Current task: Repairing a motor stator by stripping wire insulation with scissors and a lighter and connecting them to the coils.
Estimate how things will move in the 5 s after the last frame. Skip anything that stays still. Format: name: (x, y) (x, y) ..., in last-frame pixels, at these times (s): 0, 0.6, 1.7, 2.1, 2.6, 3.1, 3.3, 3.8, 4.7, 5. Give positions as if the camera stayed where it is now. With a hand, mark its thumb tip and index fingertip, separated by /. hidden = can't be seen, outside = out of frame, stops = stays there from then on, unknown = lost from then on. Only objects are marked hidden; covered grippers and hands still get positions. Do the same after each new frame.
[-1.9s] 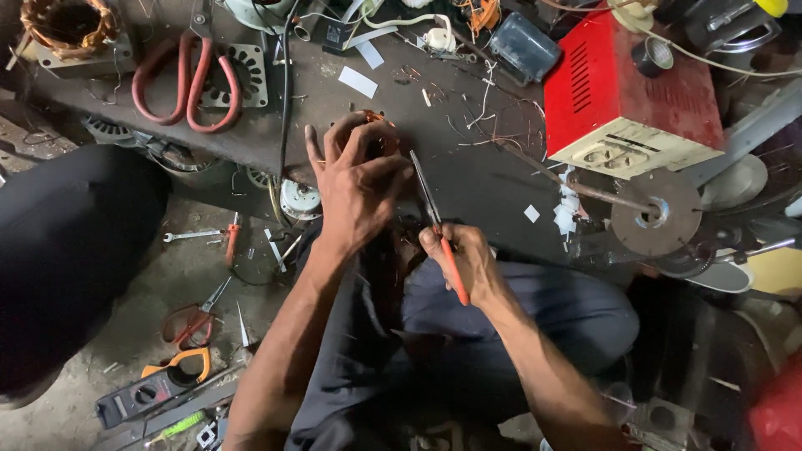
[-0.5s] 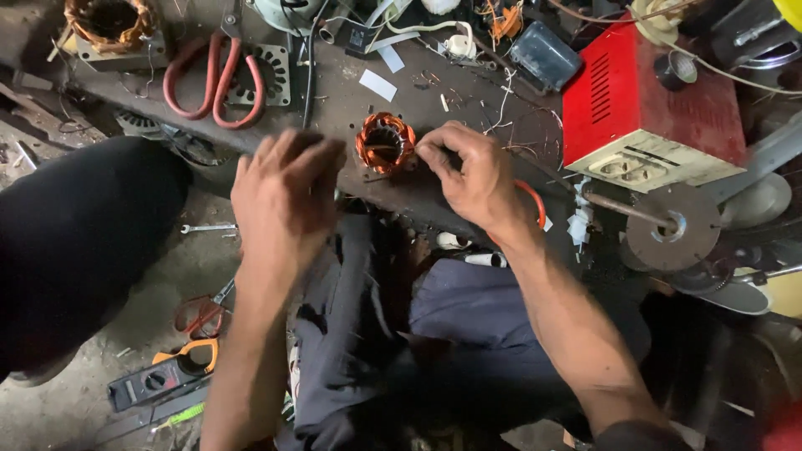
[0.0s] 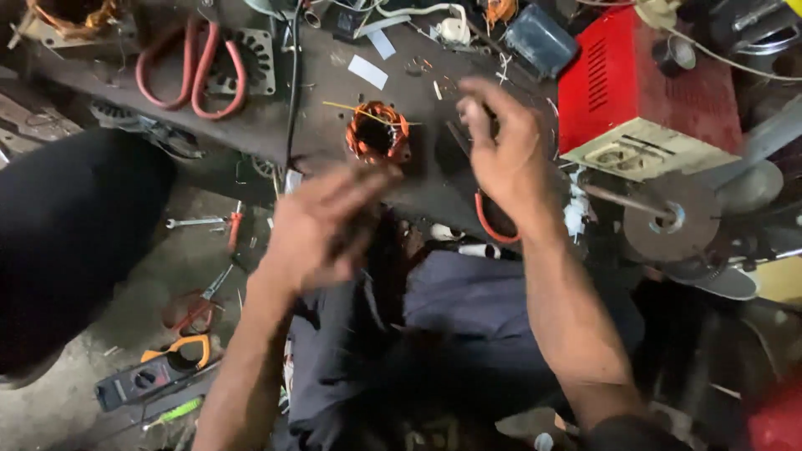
orange-handled scissors: (482, 188) (482, 188) (482, 188) (482, 188) (482, 188) (501, 180) (508, 200) (442, 254) (431, 206) (433, 206)
left hand: (359, 213)/(387, 166) (326, 235)/(324, 223) (300, 209)/(304, 196) (384, 174)/(401, 171) (406, 162)/(406, 159) (412, 162)/(409, 154) (417, 159)/(413, 148) (413, 149)/(410, 145) stops
right hand: (466, 111)/(452, 89) (426, 216)/(426, 209) (369, 187)/(385, 189) (404, 202)/(413, 184) (495, 130)/(483, 135) (481, 164)/(495, 151) (496, 182)/(503, 180) (438, 227)/(429, 210) (422, 161)/(422, 150) (422, 164)/(423, 152)

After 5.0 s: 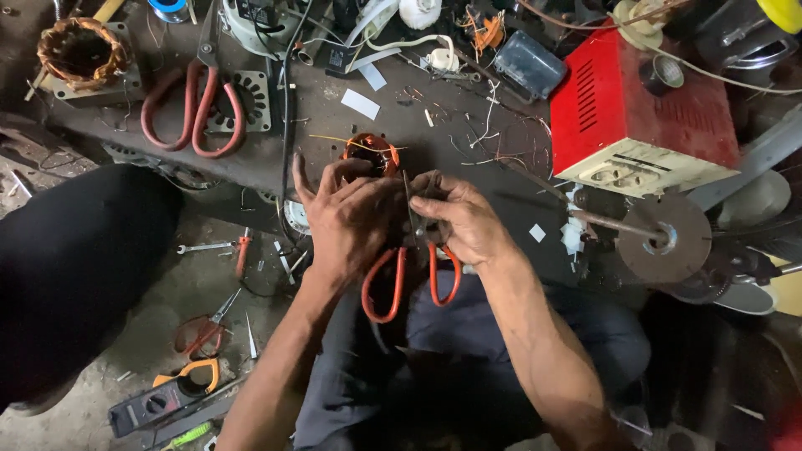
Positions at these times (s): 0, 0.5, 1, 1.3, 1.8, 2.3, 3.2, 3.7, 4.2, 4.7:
orange-handled scissors: (419, 244) (420, 241) (416, 244) (410, 243) (427, 242) (410, 246) (409, 247) (429, 247) (490, 239) (459, 204)
left hand: (393, 186)/(396, 191) (398, 190)/(391, 190) (395, 190)/(391, 192) (399, 191)/(392, 193) (397, 189)/(389, 190) (391, 191)/(391, 193) (396, 191)/(393, 192) (399, 190)/(390, 193) (408, 193)/(397, 191) (410, 194)/(399, 192)
right hand: (409, 201)/(410, 189) (413, 203)/(413, 188) (409, 208)/(407, 189) (406, 203)/(407, 186) (431, 198)/(431, 183) (407, 205)/(406, 190) (405, 207)/(407, 190) (435, 204)/(432, 186) (467, 222)/(470, 177) (539, 156)/(537, 145)

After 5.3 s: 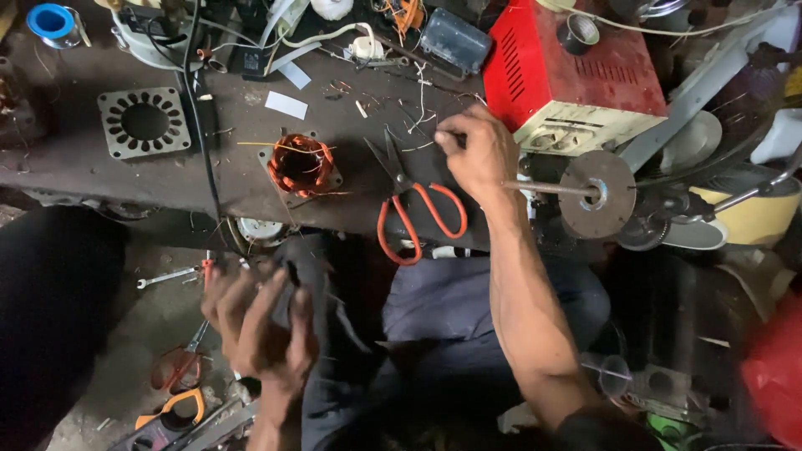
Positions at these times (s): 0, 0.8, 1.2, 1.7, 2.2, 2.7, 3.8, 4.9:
small lighter: hidden hidden hidden hidden hidden hidden (348, 300) (384, 296)
short piece of thin wire: hidden hidden hidden hidden (345, 334) (298, 332) hidden (379, 275)
left hand: (303, 287)/(283, 272) (398, 337)/(400, 328) (414, 334)/(423, 320) (374, 393)/(389, 357) (332, 321)/(344, 326) (289, 337)/(293, 342) (307, 316)/(313, 312) (384, 280)/(389, 287)
right hand: (443, 136)/(441, 128) (480, 113)/(480, 115) (411, 260)/(394, 269) (376, 307)/(366, 313) (349, 345)/(346, 306) (308, 330)/(304, 318) (388, 294)/(355, 256) (386, 280)/(373, 283)

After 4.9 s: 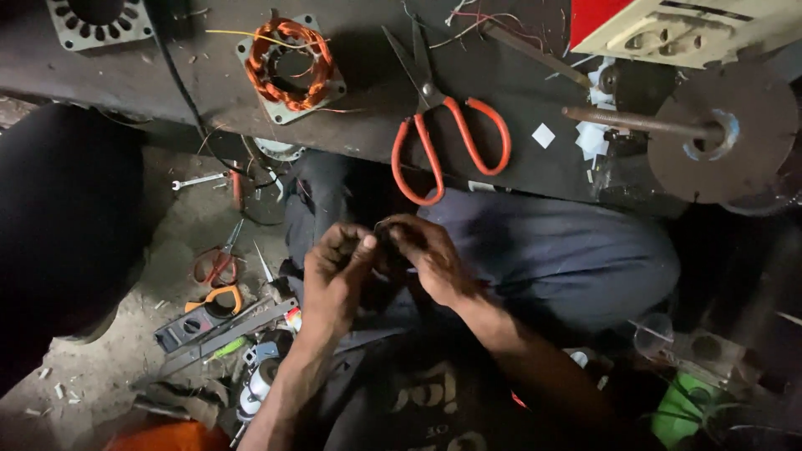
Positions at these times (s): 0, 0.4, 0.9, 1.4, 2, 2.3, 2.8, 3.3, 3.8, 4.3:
left hand: (383, 236)/(390, 243) (363, 235)/(370, 244) (366, 225)/(370, 236) (365, 224)/(367, 234) (368, 221)/(370, 231) (370, 221)/(372, 231) (366, 225)/(366, 234) (365, 224)/(364, 233) (369, 219)/(369, 227) (365, 227)/(364, 234)
right hand: (392, 229)/(379, 230) (389, 202)/(391, 219) (383, 199)/(375, 213) (376, 208)/(374, 212) (375, 208)/(372, 208) (376, 207)/(372, 213) (383, 201)/(380, 207) (383, 209)/(378, 208) (377, 210)/(372, 210) (386, 201)/(383, 206)

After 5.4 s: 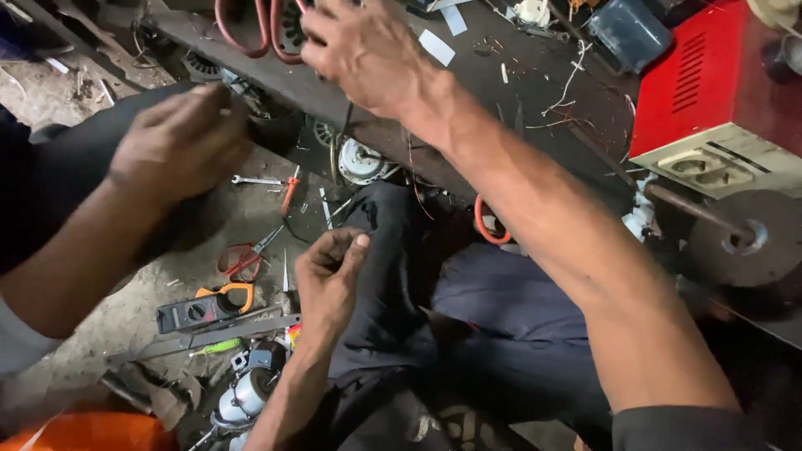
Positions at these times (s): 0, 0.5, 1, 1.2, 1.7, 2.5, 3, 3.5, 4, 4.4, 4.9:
short piece of thin wire: (371, 234) (377, 225) (393, 245) (399, 253) (415, 274) (448, 271) (445, 268) (437, 266) (436, 268) (435, 270) (430, 277)
left hand: (365, 238)/(368, 241) (368, 230)/(372, 229) (402, 267)/(402, 268) (410, 301)/(416, 288) (407, 279)/(409, 281) (441, 273)/(443, 287) (439, 271)/(439, 282) (444, 275)/(438, 257) (433, 292)/(439, 253) (431, 273)/(432, 279) (432, 283)/(434, 278)
right hand: (322, 44)/(327, 55) (391, 226)/(386, 213) (410, 262)/(414, 263) (431, 279)/(443, 286) (482, 300)/(470, 296) (452, 266)/(454, 269) (450, 264)/(450, 266) (439, 263)/(441, 272) (440, 267)/(441, 276) (447, 266)/(442, 250) (440, 275)/(434, 274)

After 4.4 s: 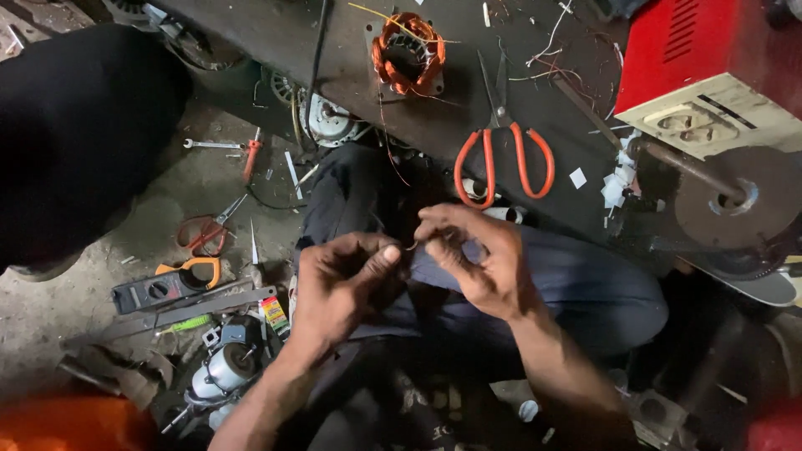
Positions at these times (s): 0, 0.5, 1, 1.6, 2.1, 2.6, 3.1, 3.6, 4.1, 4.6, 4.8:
short piece of thin wire: (409, 247) (404, 256) (407, 251) (415, 259) (414, 257) (437, 181) (462, 103) (457, 99) (446, 76) stops
left hand: (405, 251)/(406, 258) (405, 262)/(408, 256) (404, 251)/(408, 263) (411, 253)/(413, 265) (407, 279)/(412, 264) (379, 166)/(382, 156) (434, 90)/(441, 75) (440, 87)/(441, 79) (433, 86)/(426, 82) (430, 83)/(426, 88) (434, 85)/(427, 89)
right hand: (423, 242)/(417, 224) (414, 253)/(408, 253) (418, 251)/(415, 237) (425, 266)/(421, 281) (420, 257)/(420, 264) (446, 129)/(456, 98) (468, 114)/(475, 101) (474, 108)/(475, 97) (459, 63)/(465, 59) (451, 52)/(457, 48) (448, 57)/(454, 49)

